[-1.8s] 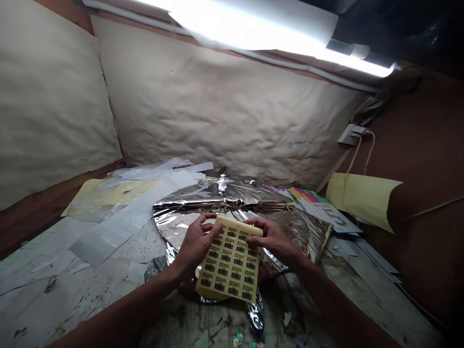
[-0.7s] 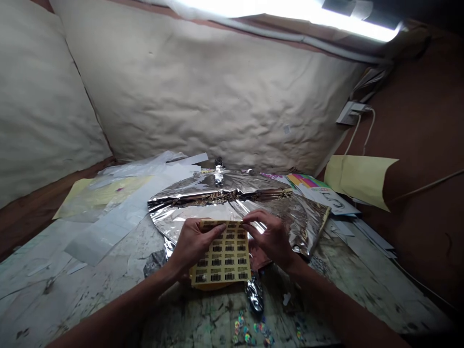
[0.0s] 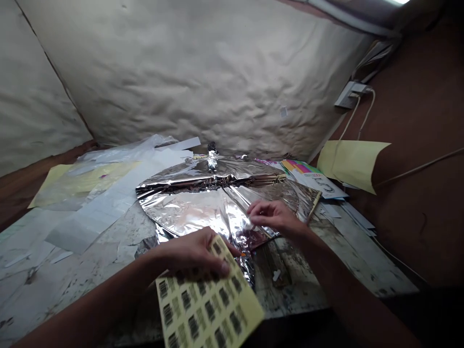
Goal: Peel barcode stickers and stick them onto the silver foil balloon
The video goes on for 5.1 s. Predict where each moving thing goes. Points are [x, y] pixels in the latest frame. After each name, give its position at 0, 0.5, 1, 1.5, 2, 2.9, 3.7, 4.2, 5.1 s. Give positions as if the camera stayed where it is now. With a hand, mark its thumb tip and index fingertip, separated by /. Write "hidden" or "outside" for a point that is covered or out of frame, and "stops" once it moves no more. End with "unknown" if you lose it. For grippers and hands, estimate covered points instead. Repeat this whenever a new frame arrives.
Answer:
yellow barcode sticker sheet: [208, 304] [200, 314] [198, 317] [198, 312] [197, 315] [195, 319] [192, 322] [190, 320] [187, 328]
small barcode sticker: [248, 217] [239, 238] [243, 241] [240, 240] [238, 240] [238, 239] [238, 243] stops
left hand: [229, 270]/[237, 255] [228, 306]/[244, 258] [223, 308]/[244, 258] [226, 302]/[243, 250] [224, 302]/[242, 250] [222, 307]/[241, 249] [220, 309]/[240, 251] [219, 309]/[240, 249] [216, 317]/[240, 253]
right hand: [250, 219]/[253, 220] [238, 238]/[241, 240] [251, 247]/[249, 244] [241, 229]/[237, 229] [240, 237]/[237, 227] [243, 237]/[231, 228] [241, 238]/[241, 240] [243, 241]/[243, 244] [241, 236]/[244, 238]

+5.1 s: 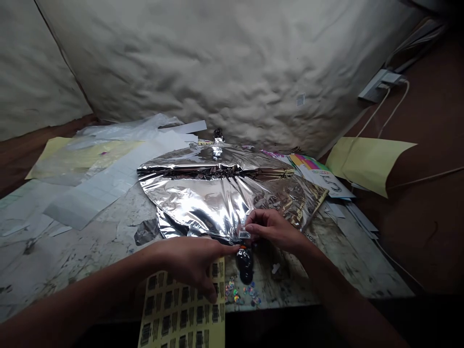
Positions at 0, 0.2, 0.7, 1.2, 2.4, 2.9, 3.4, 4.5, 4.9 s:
yellow barcode sticker sheet: [184, 311] [183, 312] [182, 311] [177, 313] [190, 270] [199, 261] [222, 225] [200, 302] [199, 304]
silver foil balloon: [221, 203] [221, 203] [221, 203] [221, 204] [206, 153] [201, 156] [217, 157] stops
left hand: [214, 304]/[241, 244] [214, 305]/[240, 244] [212, 306]/[241, 244] [206, 316]/[246, 250] [193, 302]/[236, 235] [223, 268]/[241, 214] [224, 200]/[224, 200] [231, 295]/[248, 247] [228, 294]/[245, 246]
right hand: [244, 227]/[247, 229] [241, 228]/[244, 230] [243, 228]/[244, 223] [248, 240]/[245, 242] [222, 121]/[225, 124] [217, 137]/[217, 135] [237, 208]/[233, 199] [250, 226]/[252, 227] [248, 230]/[247, 232]

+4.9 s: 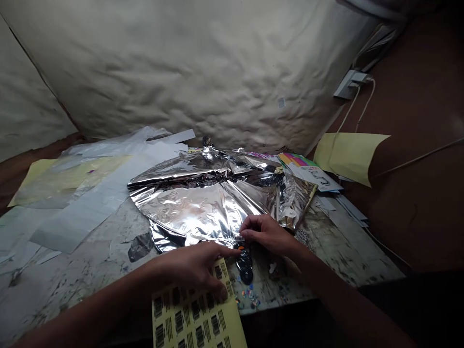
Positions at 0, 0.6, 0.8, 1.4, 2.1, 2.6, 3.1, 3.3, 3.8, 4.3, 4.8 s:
yellow barcode sticker sheet: [197, 314] [193, 315] [194, 310] [190, 311] [194, 305] [192, 305] [191, 304] [189, 291] [187, 278] [221, 238] [222, 242]
silver foil balloon: [212, 210] [212, 210] [212, 210] [214, 208] [212, 203] [213, 199] [212, 185] [206, 161] stops
left hand: [226, 300]/[240, 250] [225, 304]/[241, 250] [221, 288]/[233, 232] [217, 292]/[233, 232] [218, 288]/[232, 224] [216, 295]/[234, 235] [215, 296]/[236, 241] [214, 301]/[235, 240] [216, 296]/[235, 232] [217, 210]/[217, 210] [217, 210]/[217, 218]
right hand: [242, 233]/[242, 236] [248, 236]/[240, 231] [252, 247]/[236, 236] [253, 243]/[245, 241] [246, 217]/[248, 218] [245, 213]/[241, 209] [239, 164]/[237, 166] [222, 132]/[222, 134] unknown

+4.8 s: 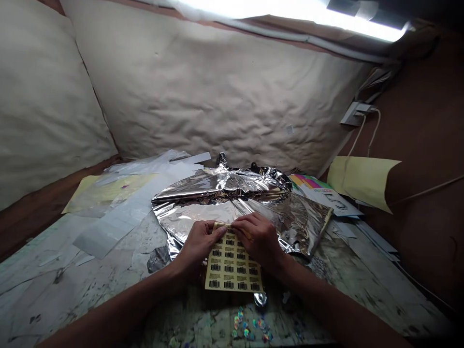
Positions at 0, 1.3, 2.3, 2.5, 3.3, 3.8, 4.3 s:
yellow barcode sticker sheet: [233, 261] [204, 342] [204, 331] [205, 328] [200, 305] [197, 305] [225, 315]
silver foil balloon: [225, 211] [225, 211] [223, 223] [221, 223] [211, 180] [198, 185] [223, 214]
left hand: [230, 228]/[229, 236] [239, 324]/[254, 276] [231, 299]/[246, 245] [229, 298]/[246, 245] [225, 321]/[244, 255] [229, 313]/[246, 249] [241, 282]/[247, 230]
right hand: [236, 229]/[232, 227] [251, 252]/[250, 248] [253, 229]/[261, 238] [253, 222]/[259, 230] [225, 154]/[228, 159] [243, 181]/[249, 179] [256, 222]/[267, 219]

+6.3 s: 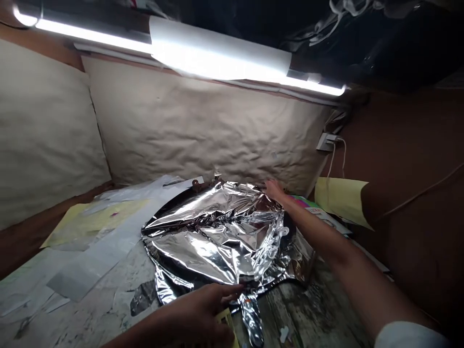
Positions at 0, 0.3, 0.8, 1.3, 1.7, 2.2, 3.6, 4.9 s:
yellow barcode sticker sheet: [225, 327] [230, 330] [230, 304] [230, 321] [235, 323] [232, 320] outside outside
left hand: [227, 341]/[247, 286] [233, 280]/[236, 260] [228, 268]/[231, 262] [229, 273]/[229, 285] [230, 275]/[233, 285] [229, 274]/[232, 284] [235, 334]/[253, 311] [230, 328]/[239, 275]

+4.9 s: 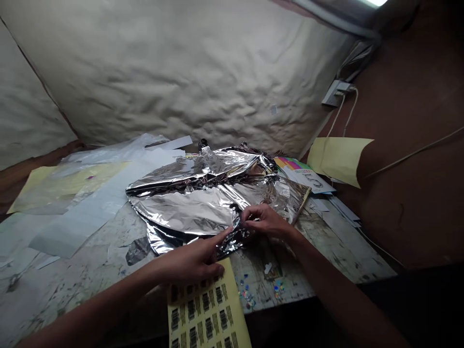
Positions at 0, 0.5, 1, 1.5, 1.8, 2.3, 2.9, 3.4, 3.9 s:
yellow barcode sticker sheet: [207, 311] [205, 301] [221, 272] [223, 257] [212, 223] [210, 240] [206, 244] [208, 247] [207, 248]
silver foil balloon: [210, 209] [205, 190] [197, 163] [197, 166] [204, 167] stops
left hand: [222, 269]/[231, 229] [219, 274]/[232, 234] [216, 280]/[235, 241] [223, 242]/[227, 220] [201, 197]/[205, 197] [213, 209]/[212, 207] [212, 212]/[210, 218] [215, 216]/[219, 215] [211, 210]/[209, 219]
right hand: [242, 227]/[242, 228] [238, 184]/[242, 187] [206, 136]/[210, 137] [203, 150]/[205, 146] [219, 202]/[212, 190] [228, 215]/[228, 214] [223, 215]/[219, 209] [221, 215]/[219, 213] [221, 214]/[220, 214]

